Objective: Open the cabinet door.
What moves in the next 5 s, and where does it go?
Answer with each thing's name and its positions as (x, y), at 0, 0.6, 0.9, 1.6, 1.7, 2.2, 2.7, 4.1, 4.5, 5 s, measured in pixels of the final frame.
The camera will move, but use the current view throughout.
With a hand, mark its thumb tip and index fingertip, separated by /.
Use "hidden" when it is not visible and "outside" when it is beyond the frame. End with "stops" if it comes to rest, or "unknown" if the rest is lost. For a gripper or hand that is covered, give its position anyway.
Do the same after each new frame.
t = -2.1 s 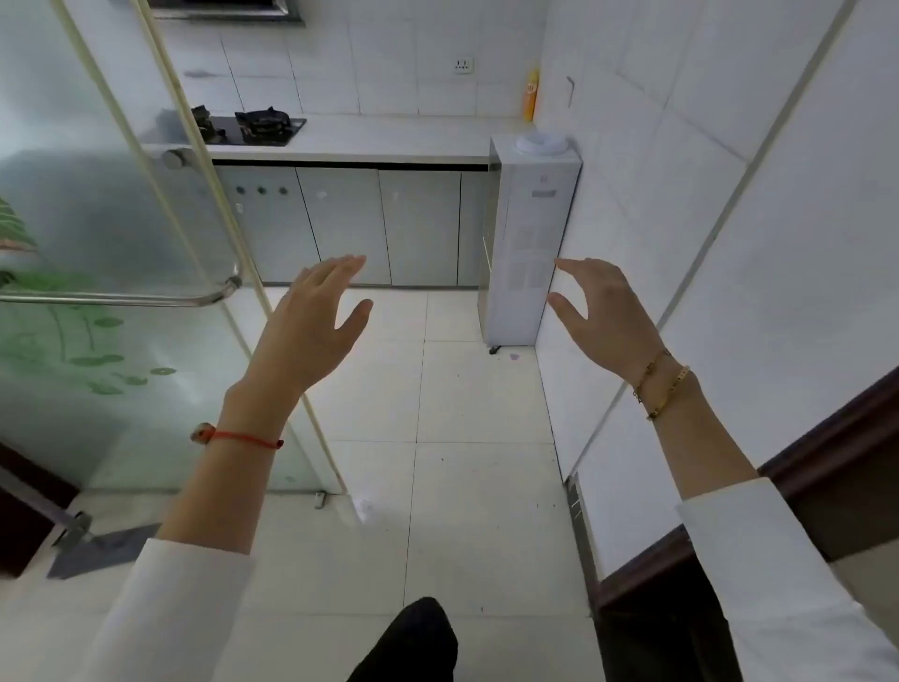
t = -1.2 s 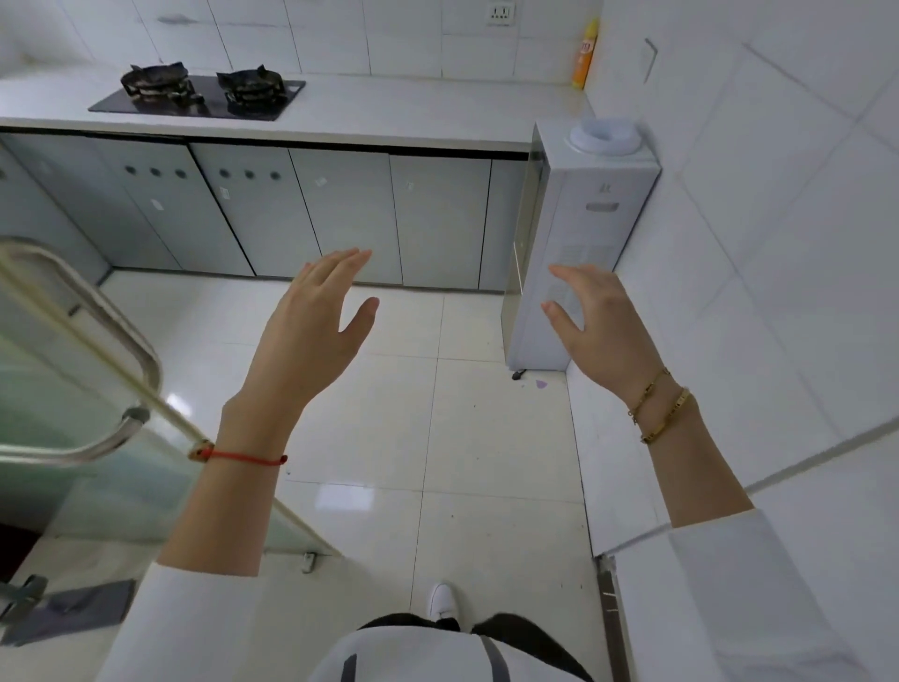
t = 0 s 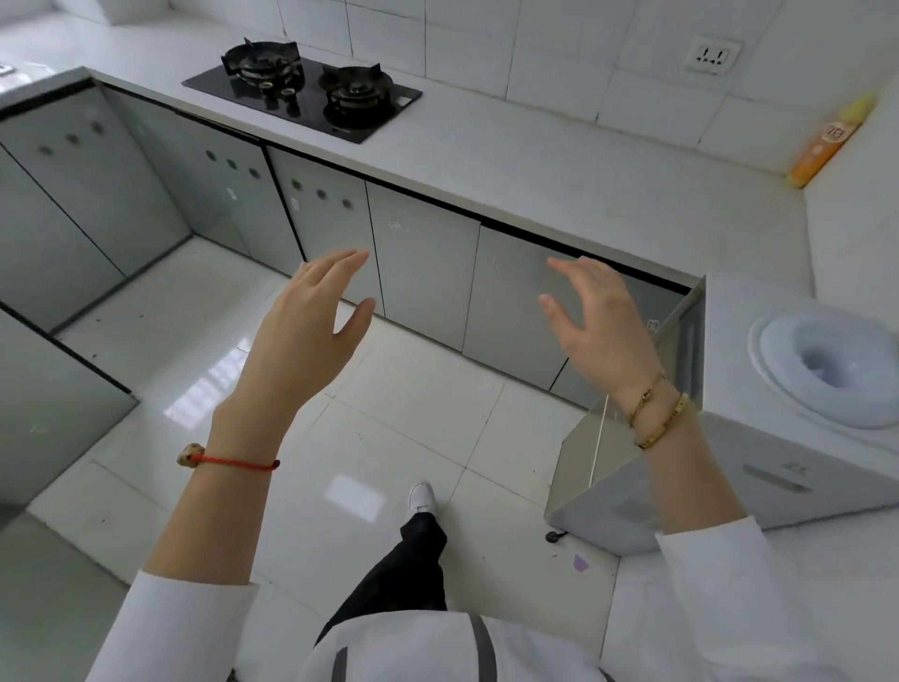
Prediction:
gray left-hinged cabinet door: (423, 267) (423, 267) (423, 267) (423, 267) (423, 267) (423, 267) (423, 267) (416, 268) (404, 276) (391, 281)
left hand: (369, 303)/(363, 255) (374, 133)/(370, 103) (383, 116)/(381, 92) (412, 149)/(409, 132) (413, 169)/(411, 152) (418, 247)/(417, 232) (434, 253)/(434, 236) (453, 235)/(457, 230) (444, 260)/(436, 243) (409, 275)/(393, 256)
right hand: (546, 295)/(553, 262) (486, 141)/(491, 124) (484, 128)/(488, 115) (494, 155)/(495, 144) (490, 173)/(491, 162) (477, 238)/(480, 225) (475, 249)/(479, 233) (469, 245)/(470, 226) (450, 258)/(448, 239) (408, 270)/(403, 253)

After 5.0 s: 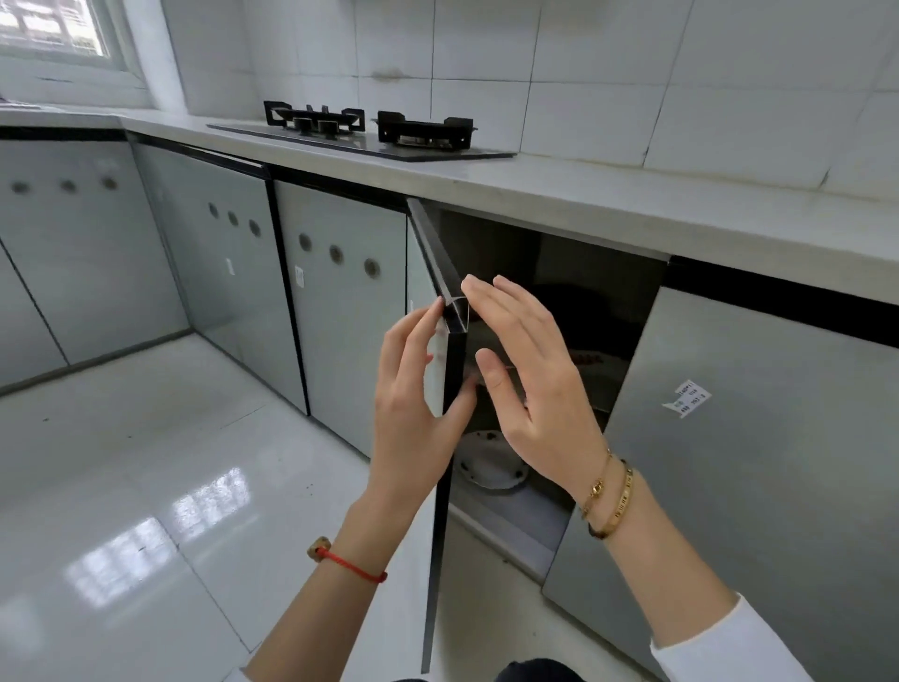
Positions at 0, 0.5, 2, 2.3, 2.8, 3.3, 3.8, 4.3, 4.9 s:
gray left-hinged cabinet door: (426, 408) (371, 425) (324, 396) (327, 372) stops
gray right-hinged cabinet door: (737, 471) (737, 471) (737, 471) (737, 471) (737, 471) (782, 443) (791, 474) (762, 551) (799, 659)
left hand: (476, 369)/(441, 304) (334, 359)/(307, 294) (192, 333)/(132, 260) (331, 329)/(305, 265) (564, 336)/(558, 278) (655, 334)/(654, 299) (645, 347)/(660, 318) (654, 427)/(683, 378) (791, 647)/(836, 550)
right hand: (480, 345)/(473, 286) (336, 328)/(318, 267) (238, 297)/(241, 236) (379, 316)/(382, 258) (599, 315)/(611, 260) (669, 329)/(689, 275) (658, 341)/(687, 284) (681, 404)/(720, 333) (860, 611)/outside

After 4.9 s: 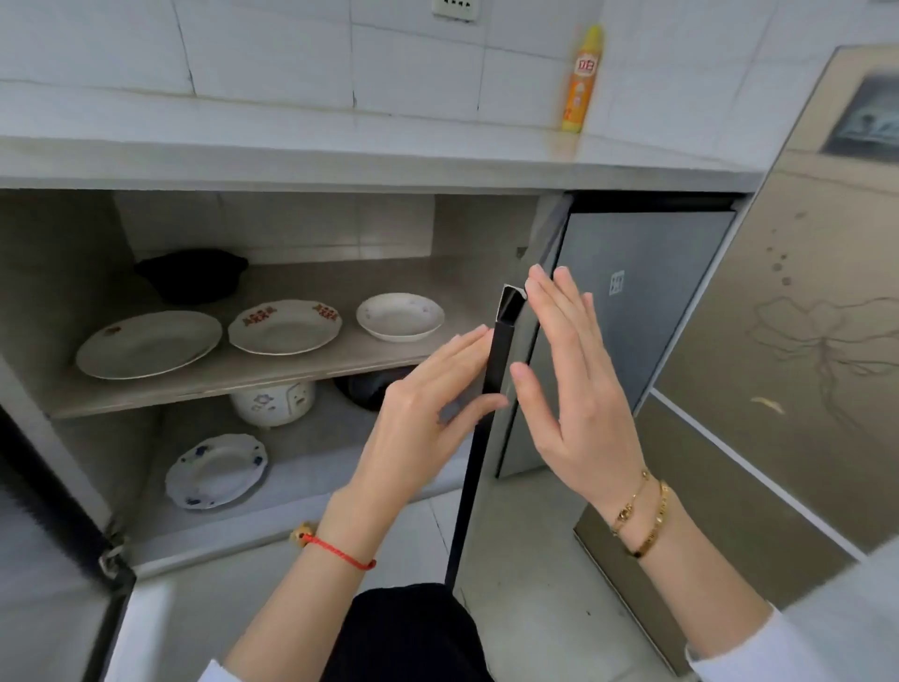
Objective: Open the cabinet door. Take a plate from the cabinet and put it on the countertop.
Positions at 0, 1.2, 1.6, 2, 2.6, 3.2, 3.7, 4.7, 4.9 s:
gray right-hinged cabinet door: (501, 401) (633, 405) (634, 399) (627, 406) (609, 467) stops
round white plate with orange fruit print: (149, 343) (149, 343) (149, 343) (149, 343) (149, 343) (149, 343) (149, 343) (140, 331) (135, 327)
left hand: (503, 395)/(494, 332) (776, 441)/(781, 362) (783, 435)/(794, 359) (751, 412)/(754, 346) (396, 347)/(383, 289) (107, 362)/(67, 321) (94, 358)/(64, 340) (76, 366)/(58, 350) (63, 367)/(72, 359)
right hand: (519, 352)/(538, 281) (854, 354)/outside (855, 352)/outside (826, 355)/(878, 281) (499, 331)/(507, 279) (255, 321)/(254, 291) (209, 309)/(210, 294) (204, 307)/(193, 309) (203, 305)/(189, 306)

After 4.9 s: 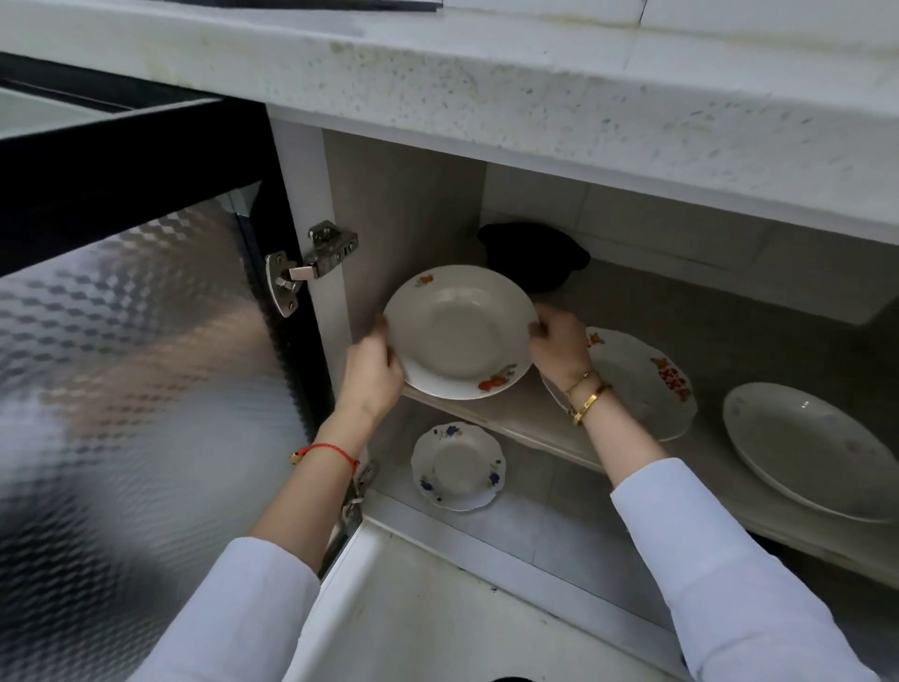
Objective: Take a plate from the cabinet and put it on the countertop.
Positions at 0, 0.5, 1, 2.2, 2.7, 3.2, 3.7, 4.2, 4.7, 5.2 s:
round white plate with orange fruit print: (461, 332) (460, 417) (450, 613) (401, 591) hidden hidden outside outside outside outside
left hand: (387, 353)/(397, 344) (350, 419)/(358, 357) (289, 619)/(349, 547) (151, 666)/(192, 508) unknown
right hand: (535, 329)/(519, 322) (564, 427)/(532, 424) (587, 639)/(553, 597) (607, 634)/(569, 535) unknown

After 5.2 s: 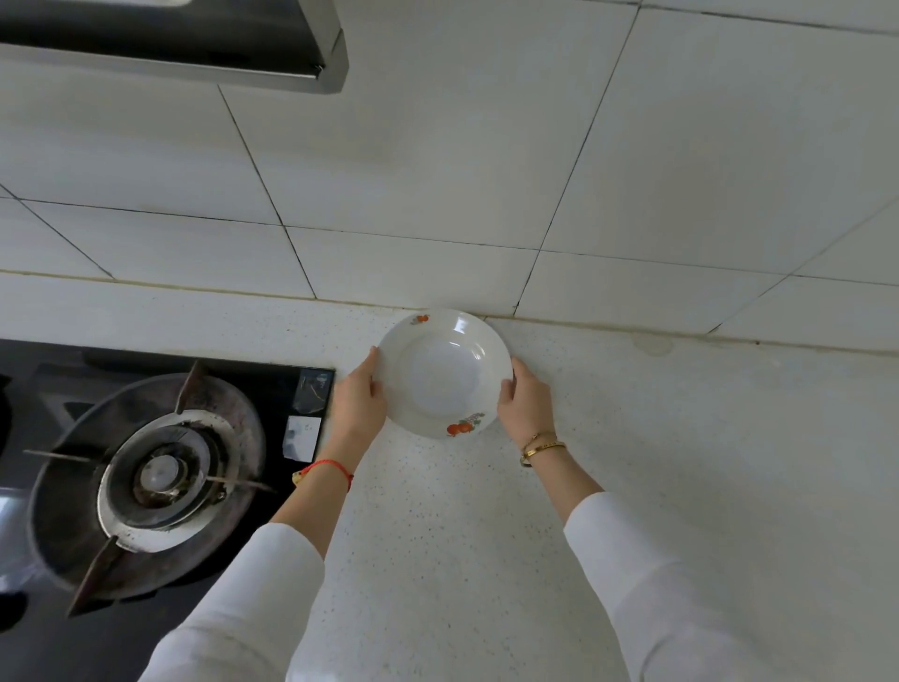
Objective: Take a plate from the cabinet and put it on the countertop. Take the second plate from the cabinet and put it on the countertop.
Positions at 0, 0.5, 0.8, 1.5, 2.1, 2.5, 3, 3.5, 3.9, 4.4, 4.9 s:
scalloped white plate with red pattern: (551, 663) (551, 663) (551, 663) (551, 663) (551, 663) (551, 663) (551, 663) (551, 663) (551, 663) (541, 629) outside
left hand: (368, 382)/(370, 344) (379, 403)/(372, 361) (403, 495)/(400, 436) outside outside outside outside outside/(467, 665) (488, 626)/(475, 597) (493, 591)/(486, 582) (486, 645)/(488, 632)
right hand: (510, 380)/(502, 367) (537, 403)/(544, 366) (586, 491)/(591, 435) outside outside outside outside outside/(595, 668) (575, 634)/(578, 618) (572, 601)/(577, 589) (572, 653)/(570, 640)

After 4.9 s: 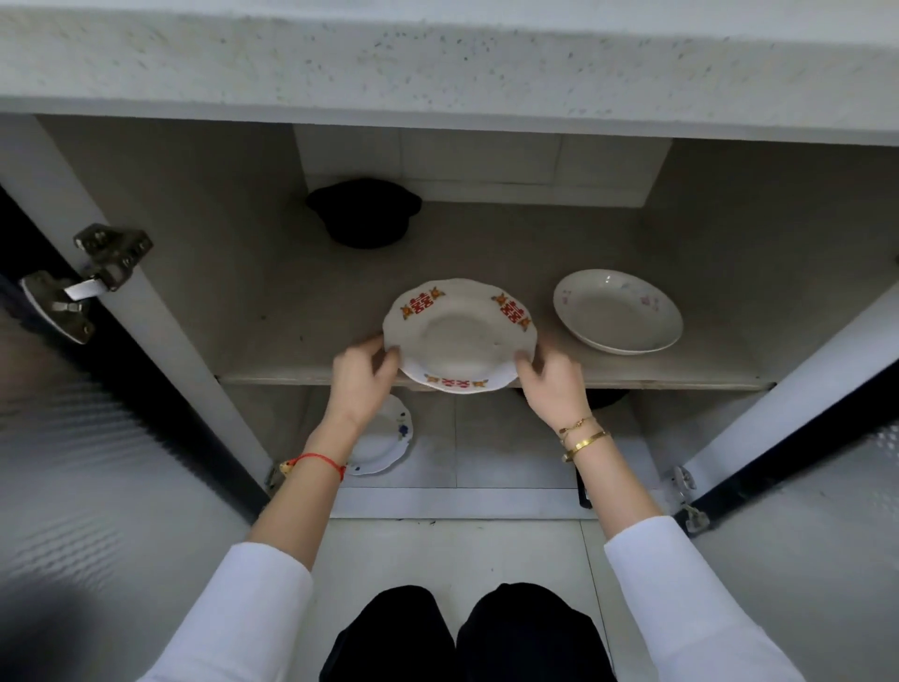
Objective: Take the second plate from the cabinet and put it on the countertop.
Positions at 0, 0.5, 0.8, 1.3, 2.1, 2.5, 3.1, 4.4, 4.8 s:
scalloped white plate with red pattern: (459, 335) (415, 437) (371, 490) (322, 454) hidden hidden hidden outside outside
left hand: (392, 349)/(398, 348) (339, 447)/(343, 415) (292, 497)/(298, 455) (250, 495)/(257, 452) unknown
right hand: (520, 354)/(519, 352) (503, 440)/(503, 404) (480, 473)/(483, 423) (436, 453)/(443, 399) unknown

